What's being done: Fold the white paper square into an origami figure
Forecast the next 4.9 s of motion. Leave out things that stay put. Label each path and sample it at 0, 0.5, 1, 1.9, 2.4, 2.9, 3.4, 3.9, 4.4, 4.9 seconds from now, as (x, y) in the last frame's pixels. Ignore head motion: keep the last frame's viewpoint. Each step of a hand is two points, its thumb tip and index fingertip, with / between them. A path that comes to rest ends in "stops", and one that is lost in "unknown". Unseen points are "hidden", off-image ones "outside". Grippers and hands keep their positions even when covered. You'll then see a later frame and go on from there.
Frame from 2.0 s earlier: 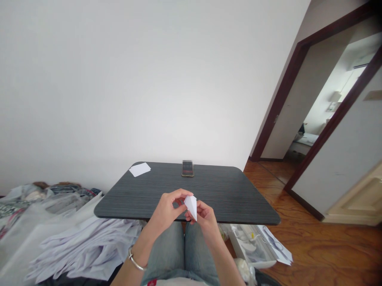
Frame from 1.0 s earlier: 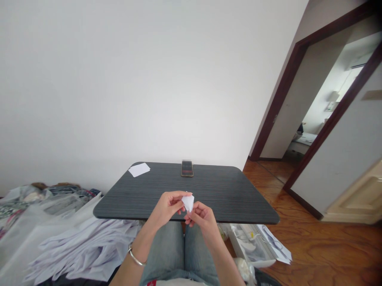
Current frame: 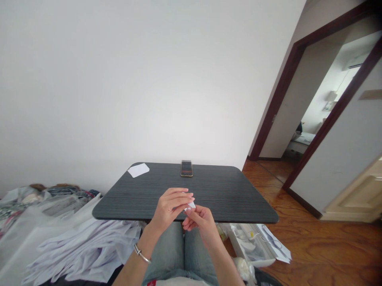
folded white origami paper: (190, 205) (193, 205) (191, 204) (186, 203) (184, 199) (186, 199) (187, 199) (188, 200) (190, 200) (194, 203)
left hand: (189, 205)/(194, 202) (191, 206)/(196, 204) (193, 208)/(198, 211) (191, 202)/(190, 191) (186, 195)/(180, 194) (188, 196)/(181, 197) (188, 197)/(182, 198) (189, 199)/(183, 201) (189, 200)/(184, 201) (192, 205)/(196, 203)
right hand: (186, 208)/(185, 216) (185, 209)/(184, 219) (184, 210)/(183, 219) (187, 208)/(186, 214) (192, 207)/(192, 205) (195, 205)/(195, 205) (196, 205)/(196, 204) (198, 204)/(196, 206) stops

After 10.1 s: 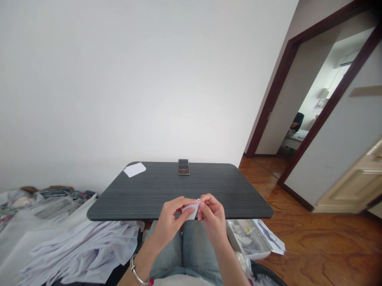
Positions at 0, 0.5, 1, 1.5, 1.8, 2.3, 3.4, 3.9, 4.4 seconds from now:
left hand: (193, 209)/(198, 205) (193, 209)/(198, 206) (194, 211)/(197, 208) (190, 209)/(196, 207) (190, 208)/(196, 206) (193, 207)/(192, 201) (194, 209)/(191, 201) (195, 213)/(192, 196) (188, 200)/(184, 210)
right hand: (200, 201)/(201, 206) (200, 202)/(200, 206) (200, 206)/(199, 207) (197, 202)/(198, 206) (200, 197)/(200, 203) (193, 203)/(192, 206) (195, 199)/(197, 209) stops

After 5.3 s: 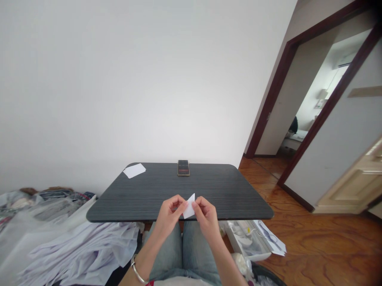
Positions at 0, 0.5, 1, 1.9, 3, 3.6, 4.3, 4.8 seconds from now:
folded white origami paper: (190, 207) (190, 213) (188, 209) (184, 205) (187, 199) (189, 200) (191, 199) (192, 198)
left hand: (188, 201)/(185, 211) (192, 205)/(188, 214) (192, 202)/(187, 210) (185, 197)/(183, 191) (187, 202)/(185, 194) (186, 201)/(184, 196) (189, 201)/(186, 204) (191, 203)/(188, 203)
right hand: (194, 202)/(196, 212) (194, 200)/(196, 210) (194, 200)/(194, 208) (187, 208)/(191, 217) (196, 202)/(194, 209) (194, 204)/(195, 212) stops

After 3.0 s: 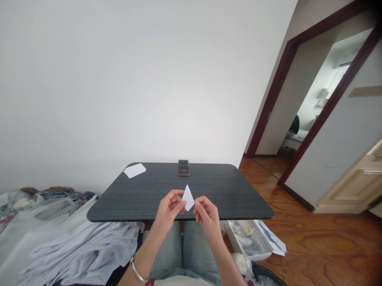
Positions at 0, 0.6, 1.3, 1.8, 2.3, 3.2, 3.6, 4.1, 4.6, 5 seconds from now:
left hand: (188, 201)/(186, 194) (186, 200)/(184, 195) (190, 200)/(186, 204) (191, 203)/(188, 202) (188, 201)/(186, 195) (189, 203)/(188, 203) (186, 200)/(189, 206) (189, 203)/(181, 204) (189, 205)/(186, 199) (187, 205)/(192, 203)
right hand: (196, 201)/(195, 209) (195, 204)/(196, 212) (192, 204)/(192, 209) (193, 203)/(192, 210) (199, 201)/(195, 201) (194, 205)/(192, 205) (196, 205)/(191, 208) (193, 206)/(198, 202) (194, 203)/(195, 205) (196, 201)/(190, 204)

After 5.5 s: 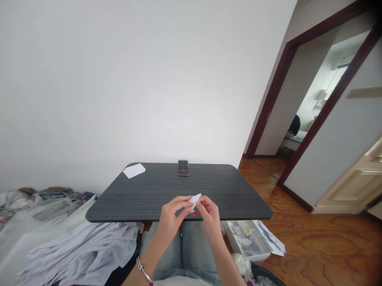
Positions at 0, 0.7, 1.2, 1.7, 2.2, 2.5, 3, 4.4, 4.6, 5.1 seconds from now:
left hand: (191, 208)/(195, 206) (189, 205)/(188, 199) (189, 203)/(186, 201) (187, 203)/(188, 202) (190, 205)/(186, 208) (190, 206)/(182, 205) (188, 204)/(183, 200) (190, 205)/(189, 206) stops
right hand: (196, 201)/(195, 206) (197, 202)/(197, 198) (193, 204)/(194, 197) (194, 204)/(190, 207) (190, 207)/(190, 208) (192, 206)/(195, 203) (192, 204)/(192, 212) (191, 206)/(192, 207) (191, 206)/(192, 206) (193, 205)/(192, 209)

